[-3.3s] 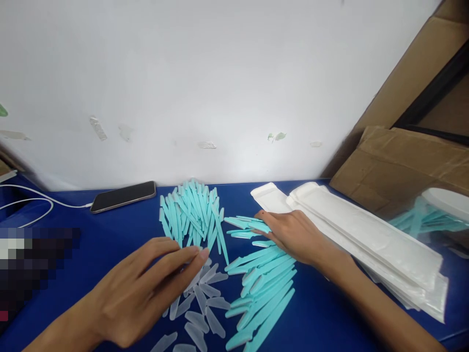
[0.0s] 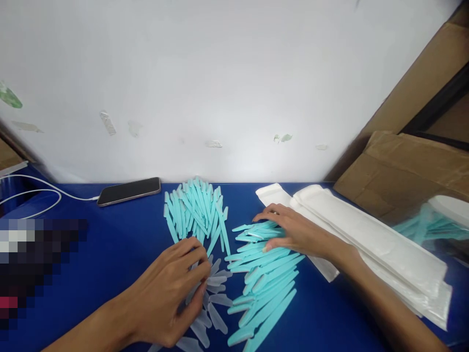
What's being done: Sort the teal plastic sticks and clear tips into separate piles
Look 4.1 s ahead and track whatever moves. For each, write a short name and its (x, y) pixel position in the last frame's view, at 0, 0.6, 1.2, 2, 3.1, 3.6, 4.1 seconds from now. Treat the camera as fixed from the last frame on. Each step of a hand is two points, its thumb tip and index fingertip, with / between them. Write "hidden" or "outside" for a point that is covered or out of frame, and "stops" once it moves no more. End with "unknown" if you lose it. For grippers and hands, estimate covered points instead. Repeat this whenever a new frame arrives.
pile of uncapped teal sticks: (264, 274) (268, 270) (268, 270) (268, 270) (268, 270) (268, 270) (272, 266)
single white packet: (296, 230) (304, 228) (312, 220) (320, 224) (352, 238) hidden hidden
stack of white packets: (372, 246) (372, 246) (372, 246) (385, 238) (379, 227) (381, 239) (381, 239)
left hand: (203, 284)/(206, 293) (204, 278)/(210, 289) (203, 278)/(209, 288) (206, 277)/(214, 288) (205, 277)/(216, 289) (218, 303)/(227, 295) (253, 333)/(250, 317)
right hand: (262, 248)/(253, 222) (291, 210)/(280, 204) (305, 212)/(290, 200) (327, 251)/(321, 236) (355, 231)/(359, 224) (300, 249)/(289, 221) (260, 239)/(248, 225)

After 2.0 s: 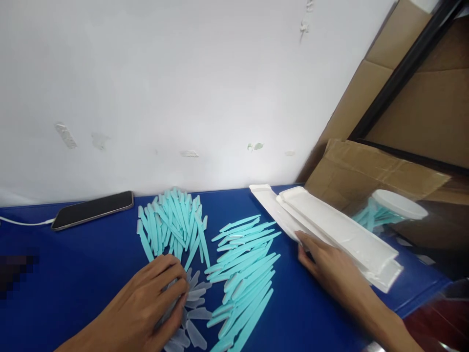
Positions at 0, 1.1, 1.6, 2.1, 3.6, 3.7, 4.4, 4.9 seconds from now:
pile of uncapped teal sticks: (245, 274) (245, 274) (245, 274) (249, 272) (261, 229) (257, 230) stops
single white packet: (292, 224) (317, 234) hidden hidden hidden hidden hidden hidden
stack of white packets: (339, 231) (337, 221) (340, 231) stops
left hand: (182, 294)/(191, 305) (181, 295)/(193, 305) (194, 320)/(204, 309) (232, 344)/(229, 328) (160, 227)/(161, 228) (141, 219)/(147, 219) (136, 223)/(139, 209) (142, 226)/(145, 210)
right hand: (299, 248)/(294, 235) (320, 228)/(323, 221) (274, 250)/(264, 225) (238, 246)/(227, 233) (257, 220)/(249, 218) (258, 220)/(247, 215) (168, 213)/(184, 210) (177, 215)/(182, 210)

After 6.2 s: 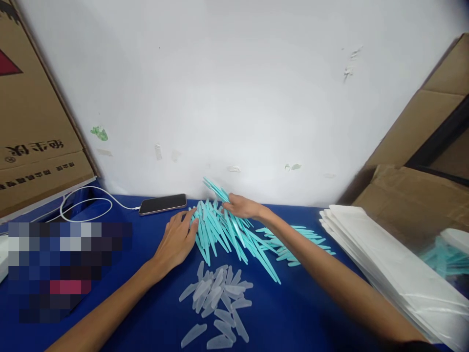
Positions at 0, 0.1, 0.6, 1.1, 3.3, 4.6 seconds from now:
bundle of capped teal sticks: (228, 200) (229, 199) (250, 182) (283, 238) (336, 242) hidden
left hand: (196, 220)/(197, 209) (196, 220)/(197, 209) (195, 218)/(197, 209) (322, 207)/(295, 147) (290, 203)/(312, 183) (334, 230)/(335, 191)
right hand: (218, 207)/(220, 206) (217, 205)/(218, 205) (241, 179)/(241, 179) (274, 255)/(264, 248) (305, 228)/(301, 229) unknown

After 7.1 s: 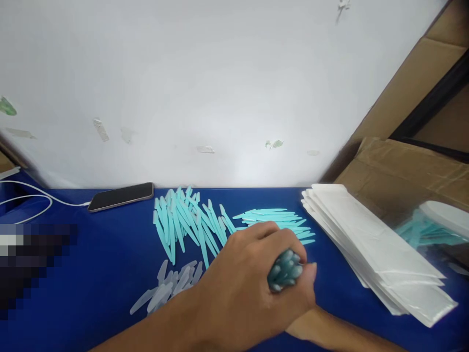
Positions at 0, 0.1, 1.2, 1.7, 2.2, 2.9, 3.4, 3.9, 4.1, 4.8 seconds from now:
bundle of capped teal sticks: (284, 271) (276, 256) (239, 245) (240, 254) (234, 258) (234, 255) (236, 248) (244, 233) (246, 230) (241, 247)
clear plastic tip: hidden hidden hidden hidden hidden hidden (210, 245) (189, 226) (192, 245) hidden
left hand: (308, 269)/(311, 270) (303, 260)/(298, 257) (187, 252)/(214, 240) (205, 273)/(213, 261) unknown

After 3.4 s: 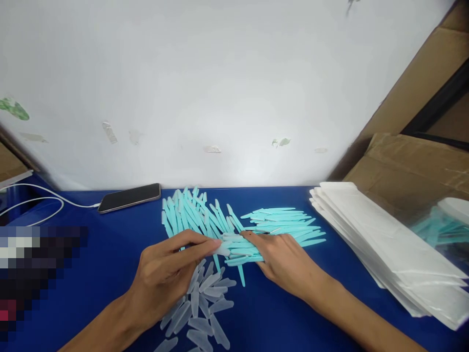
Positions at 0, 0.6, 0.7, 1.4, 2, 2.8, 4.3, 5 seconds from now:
bundle of capped teal sticks: (248, 248) (253, 233) (255, 230) (251, 247) (251, 249) (260, 231) (284, 212) (284, 214)
teal plastic stick: hidden hidden hidden (239, 251) (238, 252) (236, 230) hidden hidden
clear plastic tip: (224, 245) (201, 226) (204, 245) hidden hidden hidden hidden hidden
left hand: (200, 250)/(225, 242) (193, 225)/(202, 218) (203, 237)/(213, 234) (210, 266)/(216, 280) (203, 258)/(214, 244) (197, 238)/(211, 225) (273, 214)/(274, 210) (274, 208)/(276, 211)
right hand: (267, 257)/(240, 234) (275, 244)/(250, 219) (277, 241)/(252, 217) (272, 255)/(244, 231) (271, 257)/(243, 233) (280, 236)/(258, 217) (293, 218)/(278, 205) (287, 219)/(280, 213)

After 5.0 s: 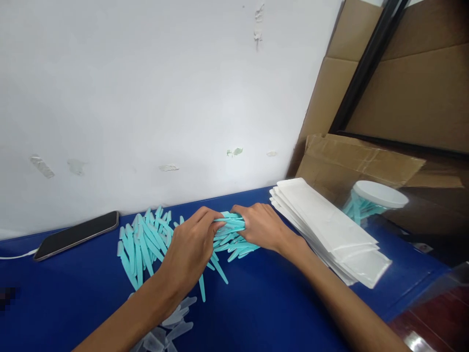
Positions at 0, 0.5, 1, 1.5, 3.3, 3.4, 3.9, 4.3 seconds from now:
bundle of capped teal sticks: (236, 222) (253, 207) (263, 193) (231, 232) hidden hidden (207, 296) (202, 289)
teal plastic stick: (231, 220) (228, 205) (239, 227) hidden hidden hidden hidden hidden
left hand: (220, 220)/(225, 222) (206, 203)/(205, 203) (228, 229)/(226, 231) (222, 246)/(222, 225) (176, 283)/(185, 265) (178, 286)/(175, 258) (190, 296)/(188, 281) (176, 269)/(173, 271)
right hand: (243, 225)/(238, 220) (256, 211)/(255, 205) (263, 196)/(265, 198) (242, 234)/(238, 230) unknown

